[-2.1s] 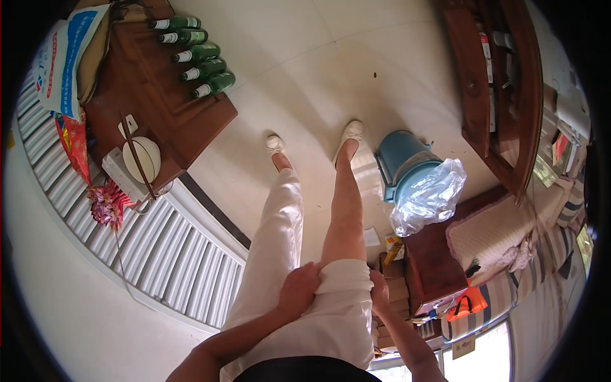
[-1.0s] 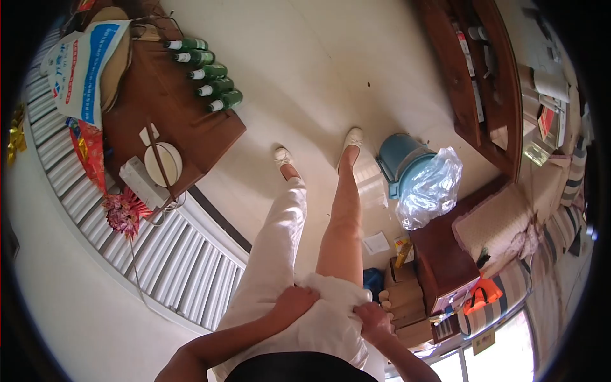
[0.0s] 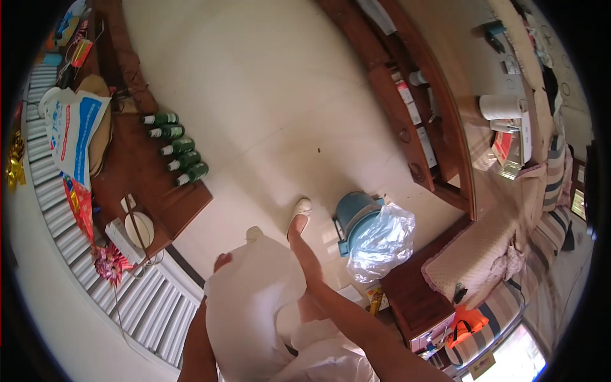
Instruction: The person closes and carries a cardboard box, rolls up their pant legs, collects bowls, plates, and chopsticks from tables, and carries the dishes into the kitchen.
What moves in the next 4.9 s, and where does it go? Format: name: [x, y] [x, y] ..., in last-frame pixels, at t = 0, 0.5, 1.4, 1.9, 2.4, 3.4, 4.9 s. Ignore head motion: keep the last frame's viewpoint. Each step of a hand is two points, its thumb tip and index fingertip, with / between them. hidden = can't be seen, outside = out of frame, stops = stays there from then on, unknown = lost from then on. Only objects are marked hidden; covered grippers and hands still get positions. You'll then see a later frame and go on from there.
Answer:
left hand: [225, 272]/[223, 270] [231, 299]/[229, 297] [243, 297]/[241, 284] [232, 317]/[231, 312] [253, 330]/[252, 323] [225, 311]/[224, 306] [220, 322]/[217, 319]
right hand: [272, 254]/[273, 250] [269, 310]/[265, 307] [285, 309]/[280, 292] [282, 319]/[279, 317] [288, 318]/[288, 312] [263, 311]/[261, 302] [288, 326]/[285, 317]

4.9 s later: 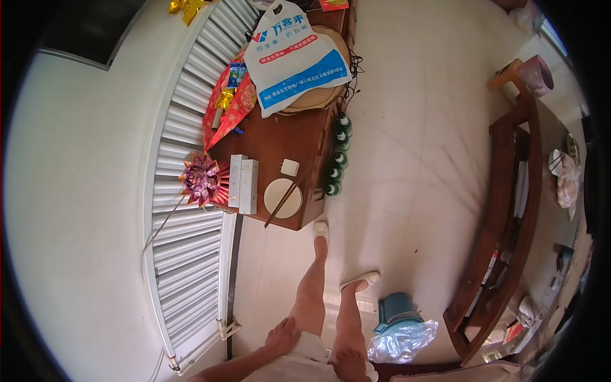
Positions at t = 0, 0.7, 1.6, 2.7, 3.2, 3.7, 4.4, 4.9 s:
white bowl with dark rim: [283, 198] [276, 201] [479, 100] [555, 78] hidden hidden hidden hidden
bunch of dark wooden chopsticks: [284, 200] [278, 193] [534, 188] [573, 145] hidden [583, 137] hidden hidden
left hand: [292, 323]/[286, 318] [293, 214]/[299, 213] [479, 109]/[469, 107] [559, 73]/[553, 73] unknown
right hand: [337, 357]/[341, 349] [278, 189]/[276, 182] [546, 190]/[542, 193] [581, 146]/[581, 147] unknown

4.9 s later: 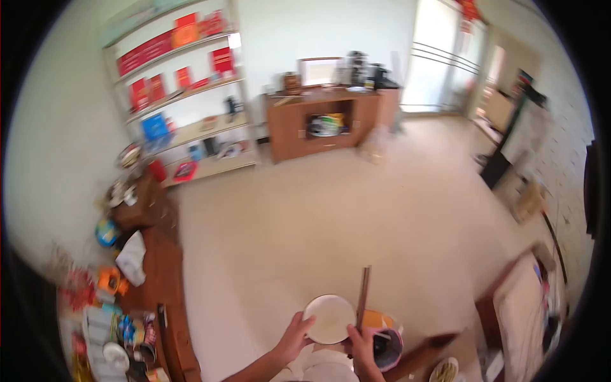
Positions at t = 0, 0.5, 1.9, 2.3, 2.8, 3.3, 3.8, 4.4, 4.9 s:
white bowl with dark rim: [329, 319] [336, 195] [417, 117] [418, 115] [438, 92] [443, 82] [440, 73] [432, 69] [428, 70]
bunch of dark wooden chopsticks: [362, 306] [350, 178] [424, 116] [426, 116] [446, 95] [446, 83] [447, 71] [416, 61] [412, 63]
translucent plastic bag with food: [375, 145] [375, 145] [375, 145] [381, 147] [421, 95] [441, 90] [445, 85] [428, 78] [428, 80]
frosted glass sliding door: [432, 55] [432, 55] [432, 55] [432, 55] [432, 55] [432, 55] [432, 55] [423, 51] [417, 49]
left hand: [313, 315]/[314, 313] [325, 187]/[318, 197] [384, 116]/[381, 121] [378, 136]/[378, 136] [421, 80]/[421, 84] [441, 78]/[441, 82] [437, 70]/[439, 74] [431, 68]/[431, 71] [428, 68]/[427, 72]
right hand: [349, 327]/[347, 327] [351, 198]/[345, 199] [418, 116]/[418, 119] [419, 113]/[419, 115] [441, 93]/[441, 95] [447, 83]/[446, 86] [446, 70]/[447, 70] [417, 57]/[416, 58] [413, 60]/[412, 60]

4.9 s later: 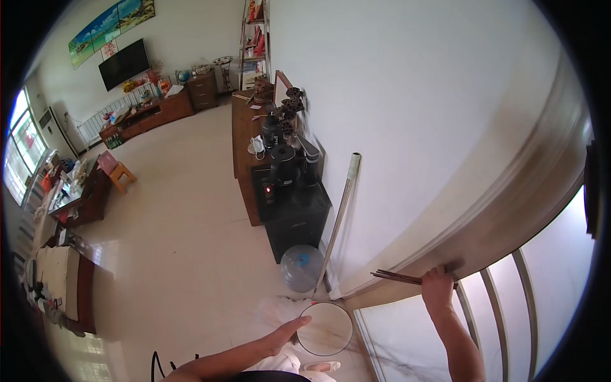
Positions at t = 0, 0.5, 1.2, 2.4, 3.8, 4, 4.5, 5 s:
white bowl with dark rim: [325, 329] [346, 324] [383, 307] [488, 266] hidden [533, 214] [548, 214] [557, 236]
bunch of dark wooden chopsticks: [406, 279] [409, 282] [430, 318] hidden hidden hidden [552, 232] [561, 257]
translucent plastic bag with food: [284, 320] [338, 351] [365, 282] [503, 271] hidden [540, 227] [555, 224] [562, 246]
left hand: [308, 317]/[316, 323] [331, 315]/[336, 318] [379, 293]/[379, 303] [487, 254]/[484, 262] unknown
right hand: [427, 281]/[429, 279] [429, 286]/[431, 285] [441, 336]/[440, 340] [433, 377]/[432, 379] unknown

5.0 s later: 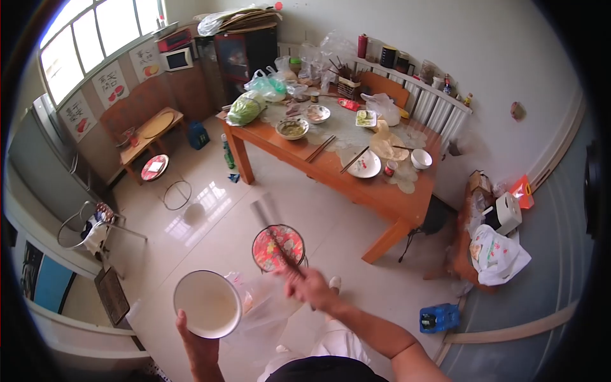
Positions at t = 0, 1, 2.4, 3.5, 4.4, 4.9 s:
white bowl with dark rim: [207, 304] [262, 183] [259, 205] [272, 194] [286, 192] [300, 192]
bunch of dark wooden chopsticks: [283, 250] [331, 130] [404, 120] [399, 147] [432, 155] [309, 160]
translucent plastic bag with food: [260, 308] [305, 163] [307, 198] [320, 193] [318, 176] [290, 174]
left hand: [180, 312]/[198, 295] [252, 154]/[260, 160] [265, 190]/[266, 193] [278, 176]/[284, 183] [289, 170]/[294, 179] [295, 177]/[296, 186]
right hand: [288, 269]/[279, 272] [329, 138]/[331, 143] [402, 126]/[402, 127] [408, 150]/[406, 148] [430, 160]/[433, 162] [318, 163]/[320, 168]

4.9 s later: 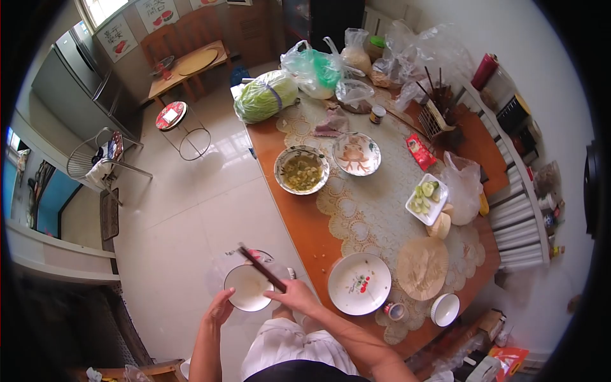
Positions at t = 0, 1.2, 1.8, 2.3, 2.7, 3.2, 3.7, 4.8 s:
white bowl with dark rim: [248, 287] [359, 291] [351, 286] stops
bunch of dark wooden chopsticks: [267, 272] [371, 266] [456, 329] [451, 308] [385, 279] [394, 294] [429, 347] [386, 311]
translucent plastic bag with food: [239, 270] [245, 270] [254, 278] [255, 284] [247, 287] [507, 324] [540, 240] [498, 257]
small white bowl: [445, 309] [445, 309] [445, 309] [428, 301] [360, 291] stops
left hand: [233, 289]/[242, 285] [214, 265]/[212, 267] [220, 271]/[221, 274] [218, 279]/[220, 284] [172, 265]/[174, 274] unknown
right hand: [270, 293]/[279, 288] [372, 283]/[379, 284] [448, 326]/[445, 332] [434, 316]/[433, 319] [378, 304]/[378, 307] [380, 309]/[379, 313] [408, 348]/[408, 349] [371, 319]/[368, 323]

